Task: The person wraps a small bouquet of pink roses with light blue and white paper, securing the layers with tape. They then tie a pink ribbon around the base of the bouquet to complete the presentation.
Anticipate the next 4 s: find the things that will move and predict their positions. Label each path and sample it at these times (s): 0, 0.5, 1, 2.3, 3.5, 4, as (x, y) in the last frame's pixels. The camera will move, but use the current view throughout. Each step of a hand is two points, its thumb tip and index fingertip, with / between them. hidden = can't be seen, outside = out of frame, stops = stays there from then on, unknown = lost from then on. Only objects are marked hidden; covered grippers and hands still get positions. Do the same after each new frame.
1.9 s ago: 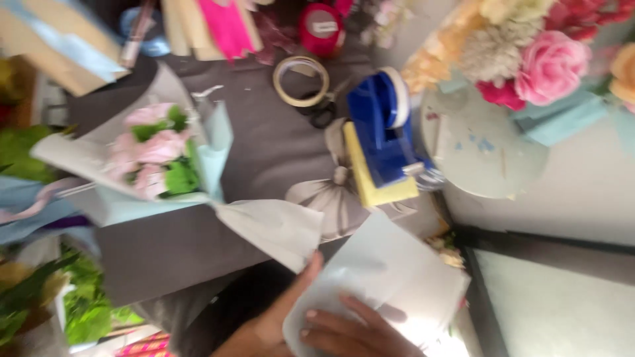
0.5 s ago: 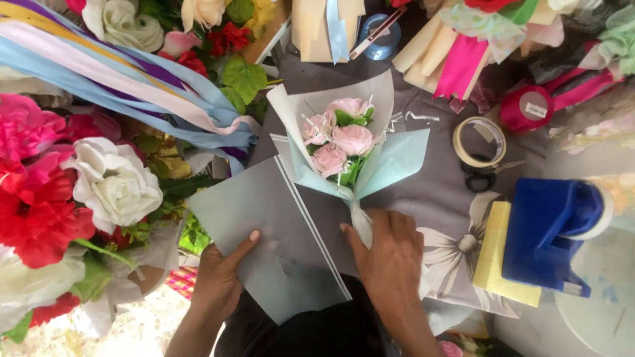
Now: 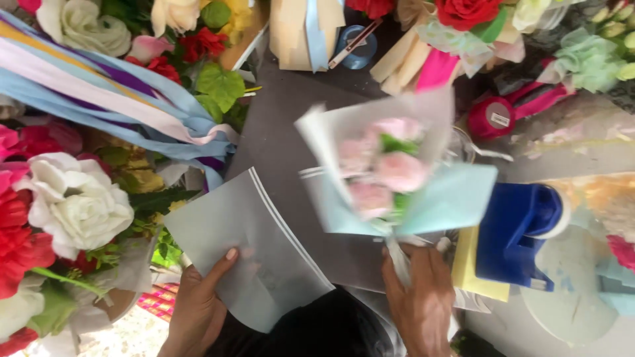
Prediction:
wrapped pink rose bouquet: (392, 198) (426, 183) (424, 192) stops
translucent light blue wrapping sheet: (248, 248) (290, 208) (274, 217) (300, 197) (283, 206) (280, 206)
left hand: (232, 249)/(230, 232) (261, 209)/(266, 202) (253, 214)/(256, 203) (311, 204)/(303, 183) (297, 196)/(301, 184) (293, 194)/(293, 167)
right hand: (390, 251)/(401, 250) (407, 246)/(429, 237) (306, 228)/(325, 204) (330, 223)/(347, 207) (281, 289)/(306, 237) (293, 233)/(305, 196)

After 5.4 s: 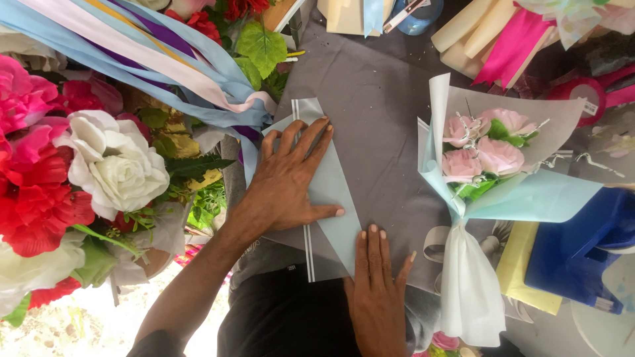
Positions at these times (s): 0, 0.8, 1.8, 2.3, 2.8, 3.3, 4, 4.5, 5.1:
wrapped pink rose bouquet: (473, 185) (473, 185) (473, 185) (475, 184) (503, 198) (511, 191) (399, 140) (384, 137) (377, 135)
translucent light blue wrapping sheet: (327, 188) (392, 215) (353, 201) (347, 195) (354, 195) (373, 178) (364, 173) (365, 167) (406, 153)
left hand: (345, 213)/(330, 131) (335, 231)/(336, 178) (321, 209)/(317, 191) (317, 200)/(313, 179) (327, 199)/(322, 179) (379, 176)/(376, 161) (365, 150)/(363, 133) (349, 183)/(340, 166) (343, 182)/(348, 171)
right hand: (351, 272)/(362, 236) (447, 253)/(440, 243) (407, 215)/(417, 218) (445, 235)/(470, 227) (464, 243)/(478, 247) (451, 237)/(479, 240) (393, 191)/(401, 182) (389, 189)/(395, 177) (386, 180)/(393, 168)

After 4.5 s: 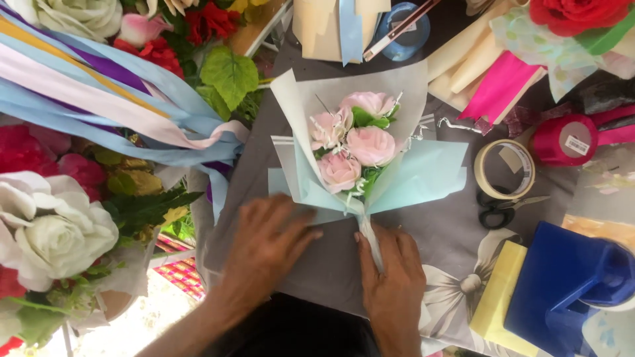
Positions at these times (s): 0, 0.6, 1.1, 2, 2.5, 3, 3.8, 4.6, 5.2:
translucent light blue wrapping sheet: (337, 210) (382, 195) (378, 195) (376, 197) (373, 197) (373, 197) (369, 199) stops
left hand: (320, 230)/(309, 213) (314, 227)/(319, 216) (283, 242)/(278, 212) (280, 233)/(291, 226) (283, 241)/(268, 196) (307, 258)/(316, 243) (323, 220)/(327, 225) (351, 221)/(321, 256) (352, 217)/(341, 236)
right hand: (362, 238)/(369, 224) (359, 229)/(366, 215) (358, 232)/(380, 214) (366, 236)/(373, 225) (386, 244)/(403, 227) (410, 223)/(418, 214) (399, 198)/(403, 203) (382, 204)/(387, 211) (380, 208)/(386, 214)

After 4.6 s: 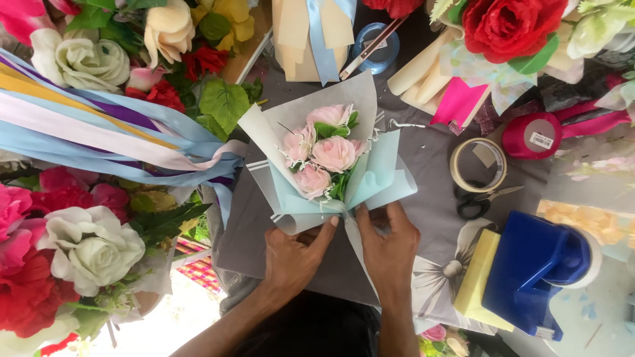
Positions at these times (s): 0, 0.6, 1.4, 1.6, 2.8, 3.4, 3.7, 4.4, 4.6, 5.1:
left hand: (335, 223)/(311, 254) (335, 219)/(327, 236) (331, 217)/(318, 241) (331, 216)/(324, 233) (334, 211)/(329, 219) (335, 210)/(330, 214) (336, 210)/(333, 213) (341, 211)/(333, 221) (341, 213)/(317, 236) (341, 228)/(320, 239)
right hand: (360, 207)/(364, 213) (358, 211)/(364, 215) (355, 212)/(361, 219) (354, 214)/(360, 222) (344, 221)/(350, 215) (338, 217)/(352, 214) (337, 213)/(353, 213) (341, 214)/(348, 217) (341, 213)/(347, 220) (343, 219)/(345, 218)

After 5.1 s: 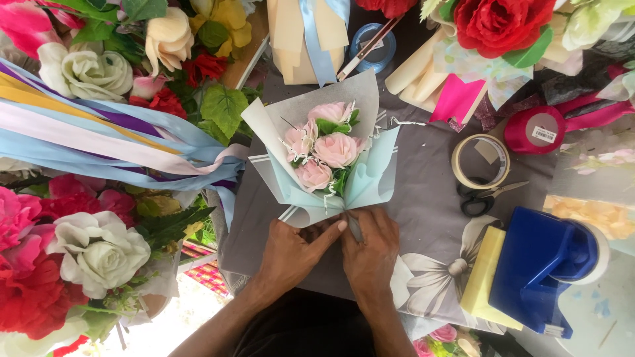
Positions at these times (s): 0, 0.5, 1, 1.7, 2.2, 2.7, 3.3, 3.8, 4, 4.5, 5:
wrapped pink rose bouquet: (336, 178) (336, 178) (357, 178) (355, 185) (347, 181) (345, 181) (344, 182) (341, 184) (339, 181) (347, 193) (346, 200)
translucent light blue wrapping sheet: (335, 206) (338, 207) (344, 213) hidden hidden hidden hidden hidden hidden (361, 173) (312, 272)
left hand: (342, 227)/(321, 238) (361, 272)/(357, 269) (410, 249)/(439, 229) (394, 211)/(392, 218) (389, 210)/(384, 217) (385, 205)/(381, 215) (387, 214)/(375, 220) (393, 213)/(373, 225) (399, 209)/(377, 223) (385, 217)/(371, 240) (370, 215)/(368, 250)
right hand: (344, 218)/(346, 217) (350, 218)/(350, 221) (384, 222)/(388, 212) (384, 223)/(389, 214) (384, 218)/(392, 216) (384, 218)/(392, 217) (383, 220)/(390, 220) (382, 222)/(389, 221) (386, 224)/(392, 219) (595, 329)/(614, 326) (583, 322)/(570, 322)

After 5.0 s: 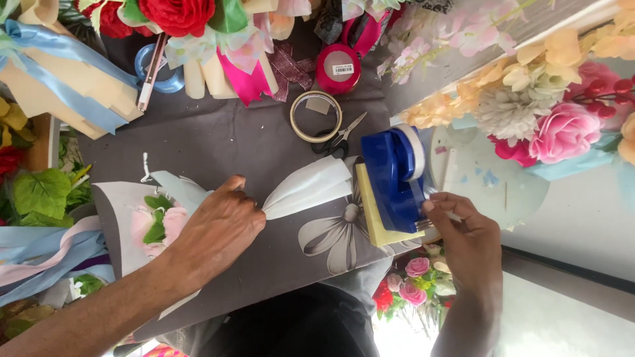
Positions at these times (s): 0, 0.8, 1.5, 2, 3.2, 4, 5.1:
wrapped pink rose bouquet: (189, 213) (188, 214) (188, 213) (187, 216) (186, 221) (182, 224) (175, 222)
strip of clear tape: (421, 190) (432, 195) (434, 204) (432, 231) (383, 256) (263, 212) (253, 212)
left hand: (227, 213)/(235, 245) (229, 213)/(236, 243) (239, 216)/(237, 240) (226, 213)/(235, 244) (230, 217)/(235, 247) (249, 218)/(241, 235) (234, 215)/(236, 232)
right hand: (427, 204)/(422, 209) (442, 202)/(439, 211) (439, 217)/(433, 221) (442, 234)/(440, 242) (380, 270)/(381, 264) (266, 220)/(265, 210) (257, 219)/(266, 218)

